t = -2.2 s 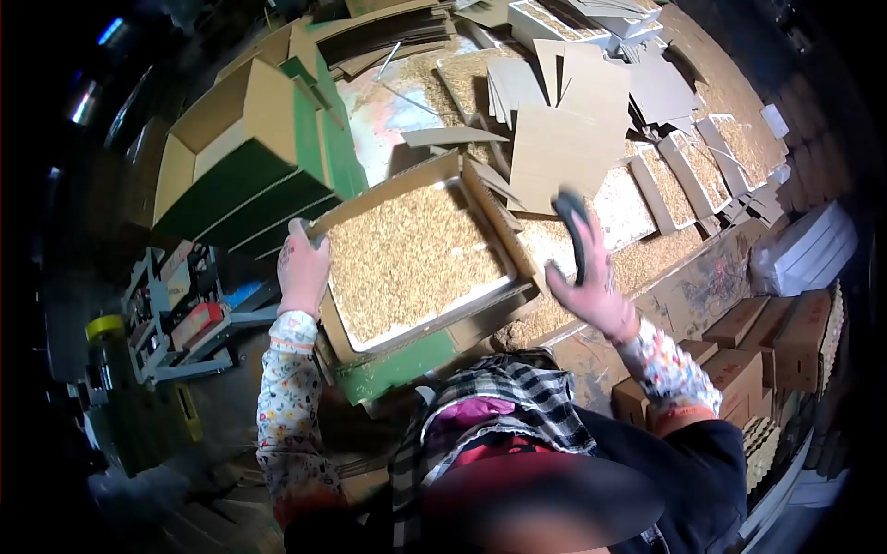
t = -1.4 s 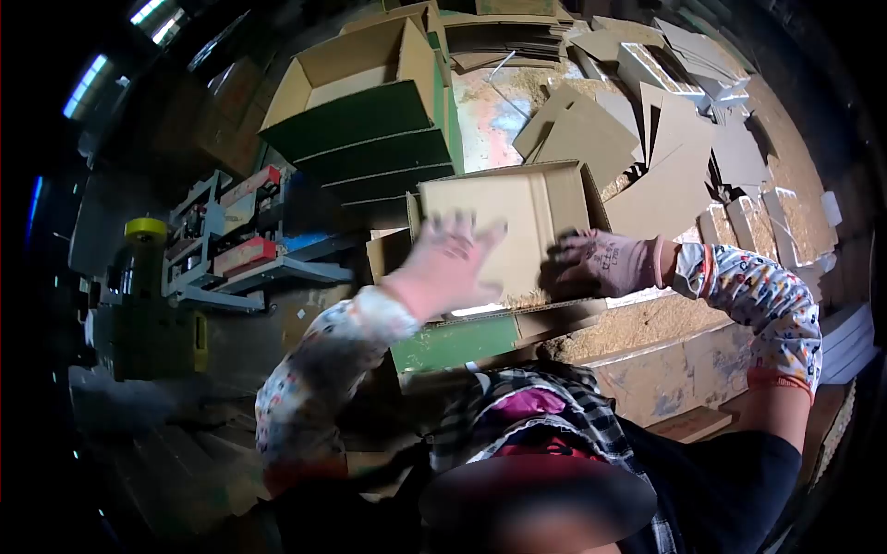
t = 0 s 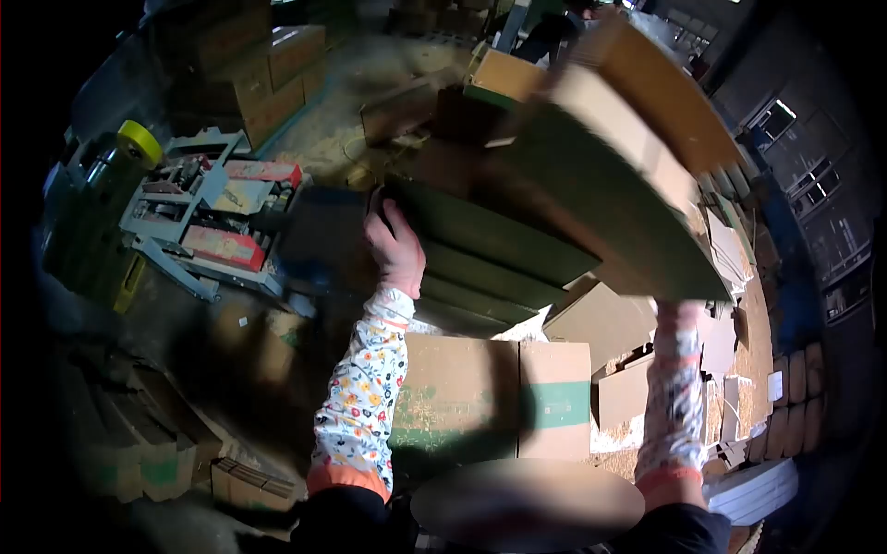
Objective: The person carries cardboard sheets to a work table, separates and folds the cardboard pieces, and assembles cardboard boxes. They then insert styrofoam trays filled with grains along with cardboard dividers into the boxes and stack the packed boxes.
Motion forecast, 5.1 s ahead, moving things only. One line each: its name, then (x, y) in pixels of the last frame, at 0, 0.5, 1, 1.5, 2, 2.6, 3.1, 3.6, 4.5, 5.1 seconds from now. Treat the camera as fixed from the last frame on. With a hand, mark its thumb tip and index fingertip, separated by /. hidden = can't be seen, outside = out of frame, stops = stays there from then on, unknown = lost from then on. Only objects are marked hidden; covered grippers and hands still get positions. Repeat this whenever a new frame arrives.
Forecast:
green and brown cardboard box: (624, 159) (570, 148) (516, 140) stops
green and brown cardboard box: (492, 402) (506, 413) (652, 471) (541, 484) (643, 459) (554, 401) (513, 393) (556, 390) (572, 421) (571, 419)
styrofoam tray of grain: (709, 415) (709, 415) (709, 415) (709, 415) (709, 415) (709, 415) (712, 409) (687, 410) (550, 399) (551, 398)
cardboard divider sheet: (659, 384) (659, 384) (659, 384) (659, 384) (659, 384) (659, 384) (659, 384) (659, 384) (659, 384) (673, 361)
left hand: (384, 193)/(385, 184) (436, 341)/(386, 323) (572, 425)/(543, 405) (548, 439)/(501, 378) (539, 462)/(531, 427) (521, 342)/(526, 317) (505, 331)/(507, 303) (512, 310)/(505, 300) (525, 351)/(524, 335) (513, 356)/(502, 332)
right hand: (674, 257)/(673, 237) (609, 361)/(603, 348) (676, 374)/(681, 351) (668, 363)/(659, 345) (692, 404)/(654, 390) (697, 420)/(691, 417) (703, 435)/(716, 428) (697, 455)/(704, 438) (612, 420)/(616, 406) (697, 372)/(706, 366)

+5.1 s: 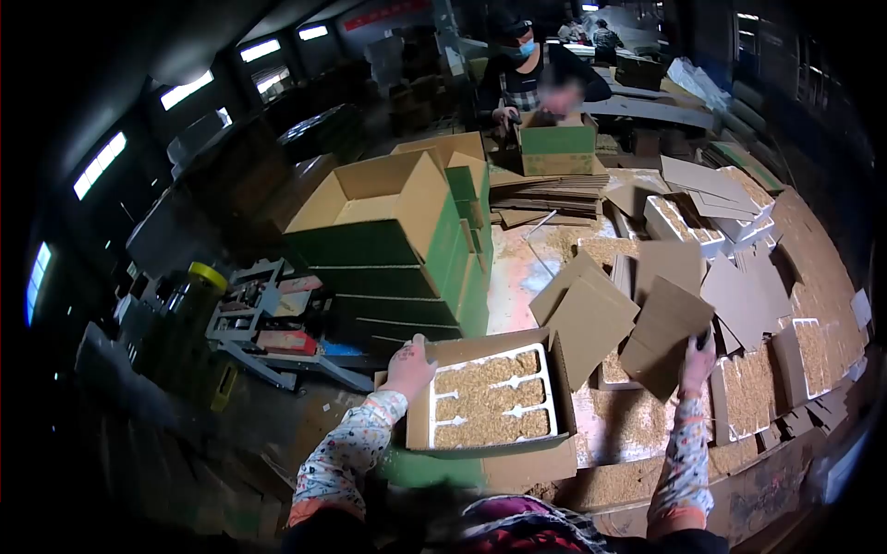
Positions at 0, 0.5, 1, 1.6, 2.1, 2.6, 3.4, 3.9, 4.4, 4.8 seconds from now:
green and brown cardboard box: (488, 409) (470, 410) (488, 413) (581, 160) (390, 182) hidden hidden hidden hidden hidden
green and brown cardboard box: hidden hidden hidden (361, 405) hidden hidden hidden (422, 389) (500, 398) (467, 406)
cardboard divider sheet: (665, 337) (493, 383) (499, 407) hidden hidden hidden hidden hidden hidden hidden
left hand: (435, 362)/(421, 344) (459, 432)/(465, 404) (444, 406)/(426, 397) (300, 256)/(292, 249) (315, 253)/(316, 238) (396, 397)/(397, 383) (390, 391)/(394, 381) (388, 370)/(370, 356) (446, 396)/(443, 373) (458, 414)/(427, 366)
right hand: (690, 337)/(703, 326) (466, 437)/(473, 407) (538, 403)/(545, 384) (562, 222)/(585, 197) (394, 213)/(404, 188) (422, 391)/(440, 378) (552, 366)/(571, 366) (604, 361)/(603, 354) (623, 336)/(620, 325) (551, 360)/(560, 333)

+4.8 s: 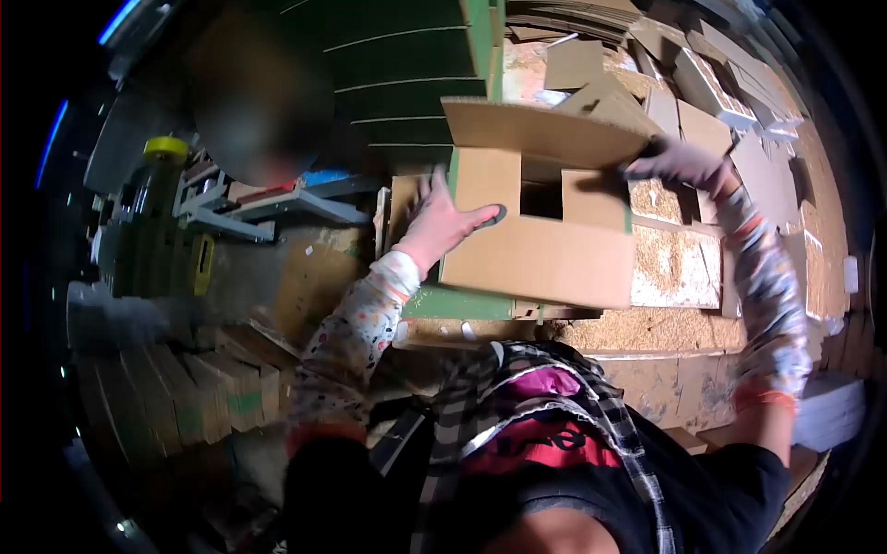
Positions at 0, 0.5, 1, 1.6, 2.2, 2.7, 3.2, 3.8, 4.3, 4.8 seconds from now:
green and brown cardboard box: (541, 208) (573, 227) (516, 222) (512, 223) (544, 229) (551, 215) (524, 262) (549, 198) (551, 210) (542, 225)
styrofoam tray of grain: (752, 275) (752, 275) (752, 275) (746, 294) (549, 193) (538, 219) hidden hidden hidden hidden
cardboard divider sheet: (704, 145) (704, 145) (704, 145) (704, 145) (704, 145) (666, 146) (591, 152) (536, 202) (548, 218) (537, 224)
left hand: (504, 225)/(461, 162) (501, 264)/(499, 223) (448, 165)/(452, 135) (450, 166)/(444, 138) (477, 141)/(482, 132) (478, 157)/(476, 140) (493, 130)/(477, 124) (480, 176)/(483, 143) (516, 233)/(515, 201) (495, 208)/(487, 203)
right hand: (622, 167)/(622, 141) (685, 208)/(654, 191) (712, 254)/(709, 251) (748, 329)/(744, 320) (621, 179)/(617, 182) (633, 142)/(644, 117) (530, 229)/(527, 203) (670, 181)/(660, 159) (642, 206)/(629, 198) (600, 222)/(598, 207)

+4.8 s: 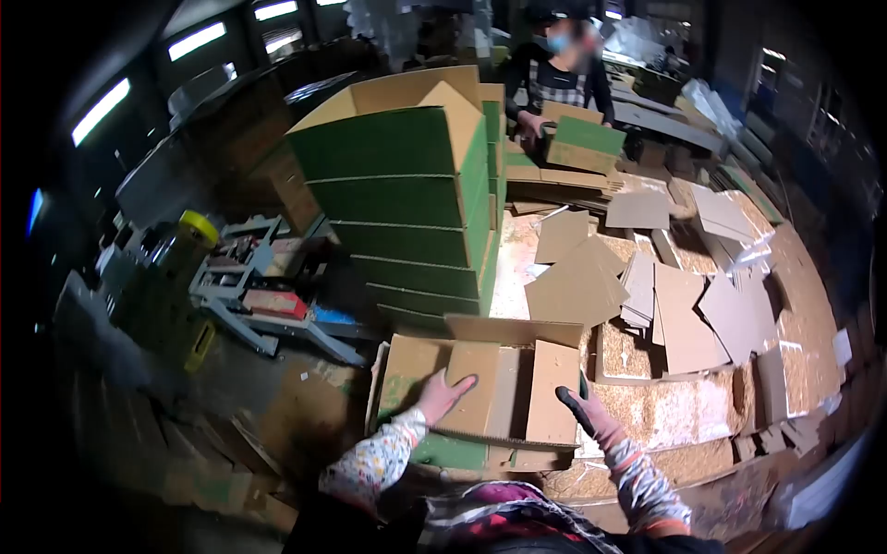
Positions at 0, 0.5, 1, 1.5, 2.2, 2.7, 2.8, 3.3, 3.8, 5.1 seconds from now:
green and brown cardboard box: (513, 392) (514, 51) (392, 81) stops
green and brown cardboard box: hidden (459, 400) (459, 400) (454, 420) (646, 410) (710, 368) (714, 366) (697, 393) (682, 398) (664, 379)
stack of flattened green and brown boxes: (450, 429) (450, 429) (450, 429) (481, 432) (633, 442) (655, 447) stops
styrofoam tray of grain: (787, 379) (787, 379) (787, 379) (787, 379) (787, 379) (787, 379) (787, 379) (787, 379) (787, 379) (735, 363)
left hand: (476, 376)/(471, 370) (322, 149)/(313, 149) (342, 298)/(336, 282) (378, 387)/(403, 396) (587, 389)/(564, 379) (669, 328)/(656, 310) (635, 297)/(634, 297) (683, 408)/(658, 363) (656, 389)/(654, 402) (647, 334)/(642, 322)
right hand: (563, 388)/(565, 375) (607, 151)/(599, 153) (555, 283)/(551, 289) (552, 441)/(542, 441) (725, 398)/(718, 394) (778, 346)/(773, 340) (783, 355)/(780, 345) (729, 368)/(728, 343) (731, 400)/(723, 387) (777, 404)/(786, 377)

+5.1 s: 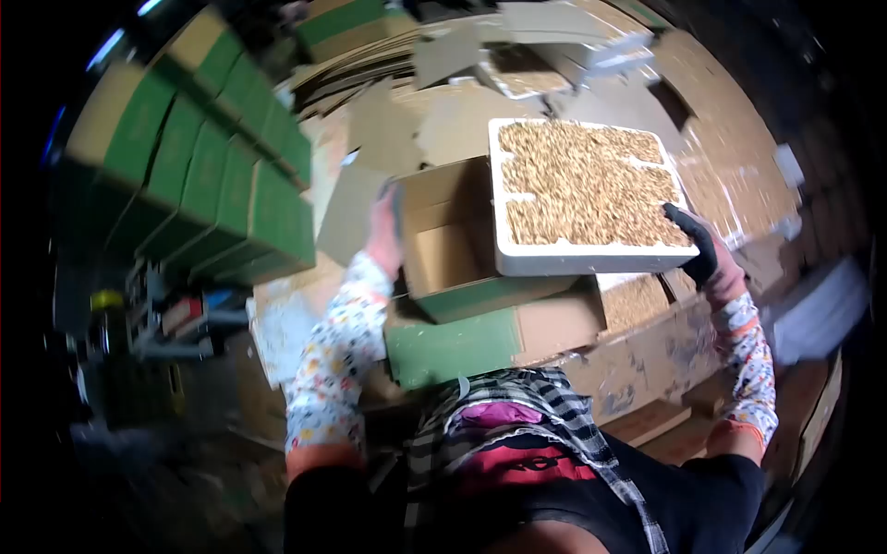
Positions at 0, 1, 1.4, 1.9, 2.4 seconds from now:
green and brown cardboard box: (478, 238) (493, 240) (493, 240) (454, 207) hidden
cardboard divider sheet: hidden (493, 196) (493, 235) (429, 206) hidden
left hand: (402, 200)/(408, 184) (474, 272)/(476, 269) (392, 229)/(385, 198) (347, 238)/(356, 229) (70, 212)/(73, 209)
right hand: (670, 250)/(670, 210) (569, 198)/(595, 140) (605, 176)/(590, 145) (528, 196)/(517, 184) unknown

